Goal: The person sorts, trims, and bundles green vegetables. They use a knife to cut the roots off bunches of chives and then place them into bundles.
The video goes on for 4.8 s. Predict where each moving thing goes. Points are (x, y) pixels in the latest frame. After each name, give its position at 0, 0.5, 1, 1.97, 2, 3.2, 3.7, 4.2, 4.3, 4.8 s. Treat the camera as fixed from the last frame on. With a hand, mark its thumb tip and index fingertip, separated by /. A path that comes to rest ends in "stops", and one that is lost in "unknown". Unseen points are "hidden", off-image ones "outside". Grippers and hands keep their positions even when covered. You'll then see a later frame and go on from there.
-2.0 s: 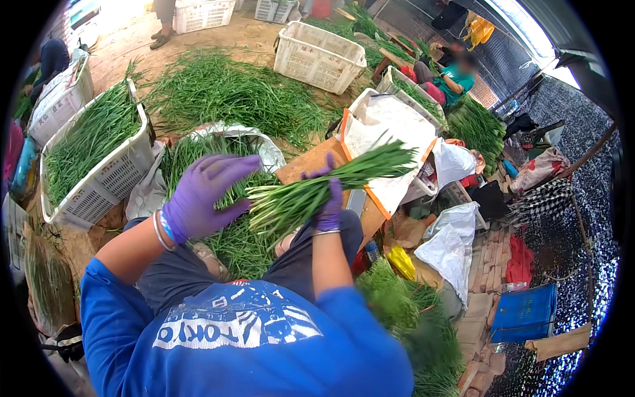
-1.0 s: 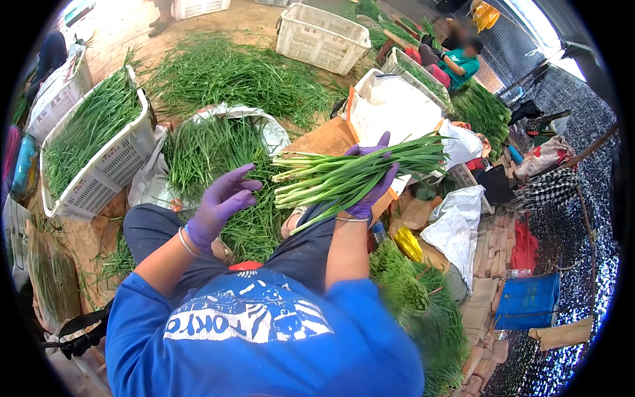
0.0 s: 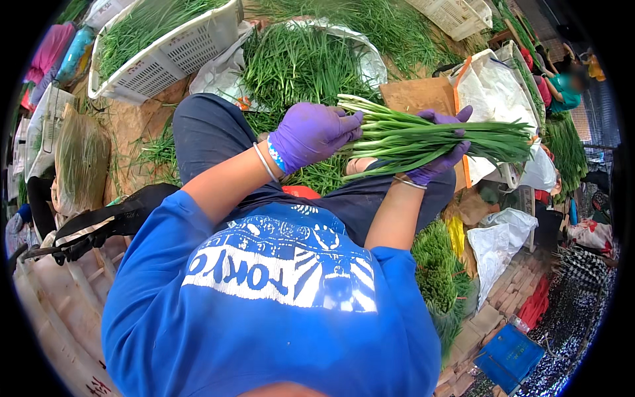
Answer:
large bunch of green chives: (432, 139) (429, 151) (420, 143) (407, 140) (407, 139) (402, 139) (402, 139) (400, 138) (399, 138) (431, 144)
left hand: (358, 135)/(360, 122) (329, 105)/(334, 99) (348, 132)/(344, 134) (329, 134)/(335, 138) (328, 134)/(334, 138) (326, 134)/(338, 135) (328, 129)/(336, 128) (316, 124)/(329, 126) (306, 116)/(319, 115) (289, 128)/(292, 102)
right hand: (467, 145)/(469, 111) (464, 158)/(467, 132) (431, 151)/(431, 120) (421, 142)/(417, 114) (420, 142)/(417, 114) (416, 141)/(413, 113) (415, 141)/(413, 111) (416, 136)/(412, 111) (426, 136)/(422, 112) (469, 156)/(469, 130)

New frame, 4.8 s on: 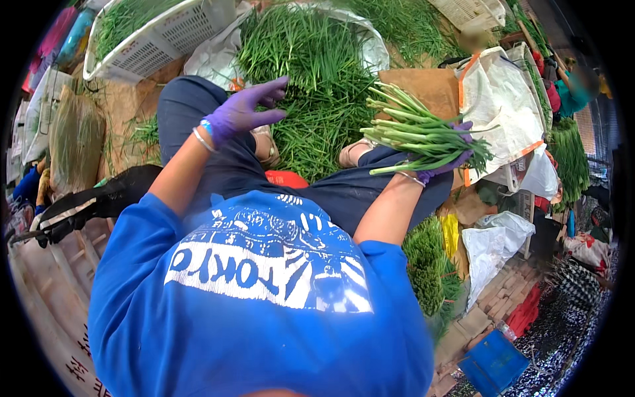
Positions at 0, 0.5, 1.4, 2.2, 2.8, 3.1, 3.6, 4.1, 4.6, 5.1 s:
large bunch of green chives: (432, 137) (420, 145) (413, 140) (412, 145) (407, 141) (408, 123) (417, 131) (378, 106) (326, 75) (336, 85)
left hand: (279, 109)/(285, 82) (344, 119)/(346, 125) (348, 142)/(355, 142) (303, 120)/(309, 111) (315, 108)/(320, 113) (366, 129)/(363, 113) (288, 122)/(291, 107) (343, 163)/(343, 119) (306, 136)/(307, 106) (307, 133)/(306, 96)
right hand: (471, 153)/(474, 126) (465, 154)/(466, 122) (453, 150)/(449, 108) (449, 149)/(447, 110) (444, 141)/(439, 104) (423, 126)/(414, 90) (439, 125)/(438, 100) (368, 100)/(369, 101) (368, 99)/(408, 107) (341, 69)/(379, 41)

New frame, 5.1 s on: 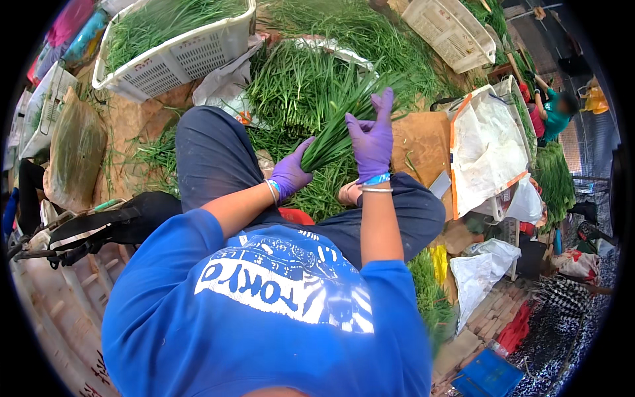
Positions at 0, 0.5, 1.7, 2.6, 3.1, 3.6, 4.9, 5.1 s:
large bunch of green chives: (342, 129) (348, 135) (347, 161) (341, 158) (340, 168) stops
left hand: (313, 173)/(314, 138) (313, 175)/(320, 140) (303, 174)/(325, 147) (296, 169)/(320, 144) (298, 172)/(325, 151) (301, 172)/(327, 155) (300, 166)/(325, 153) (302, 167)/(330, 158)
right hand: (352, 119)/(388, 94) (371, 125)/(364, 120) (419, 149)/(415, 149) (421, 160)/(418, 159) (394, 147)/(393, 147) (398, 153)/(401, 150) (404, 142)/(396, 140) (397, 141)/(398, 142)

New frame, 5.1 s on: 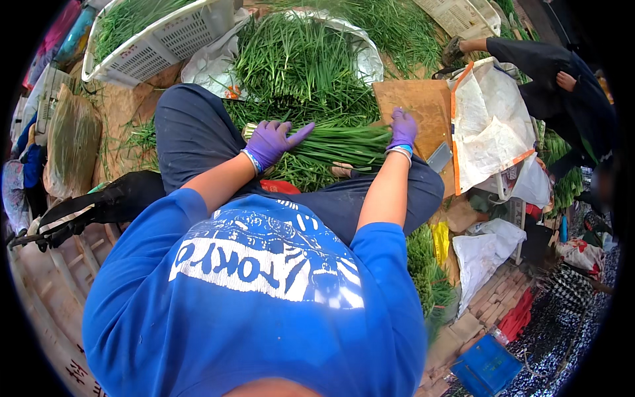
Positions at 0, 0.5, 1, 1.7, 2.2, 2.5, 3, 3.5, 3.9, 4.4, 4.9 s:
large bunch of green chives: (325, 141) (322, 147) (290, 77) (309, 81) (320, 98) (321, 102) (270, 82) (317, 75) (400, 145) (443, 80) (430, 144)
left hand: (287, 137)/(315, 126) (290, 139)/(318, 131) (291, 131)/(296, 116) (296, 141)/(309, 128) (300, 154)/(315, 136) (298, 157)/(313, 139) (281, 122)/(291, 118) (313, 111)/(315, 97) (302, 105)/(302, 87) (249, 90)/(252, 83) (256, 89)/(256, 82)
right hand: (392, 109)/(393, 110) (364, 127)/(367, 129) (362, 122)/(364, 106) (355, 104)/(367, 87) (341, 49)/(353, 33) (341, 54)/(347, 53) (350, 75)/(376, 79) (284, 124)/(288, 115) (354, 123)/(355, 124) (383, 89)/(388, 82) (404, 132)/(426, 156)

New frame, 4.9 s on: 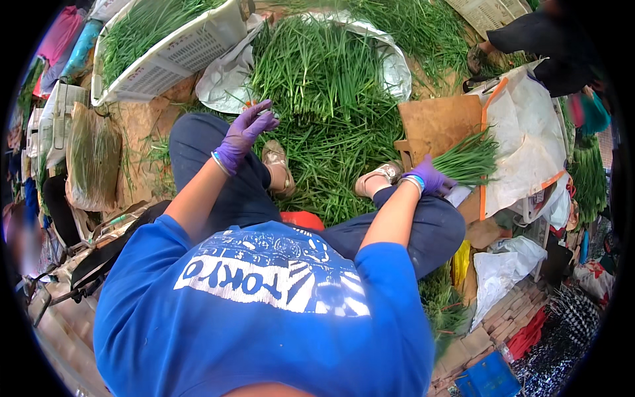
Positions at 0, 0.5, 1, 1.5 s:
small handful of chive stalks: hidden hidden (337, 87) (342, 126)
left hand: (272, 116)/(274, 104) (330, 127)/(325, 136) (350, 124)/(337, 127) (342, 176)/(351, 174)
right hand: (432, 152)/(453, 179) (401, 113)/(418, 102) stops

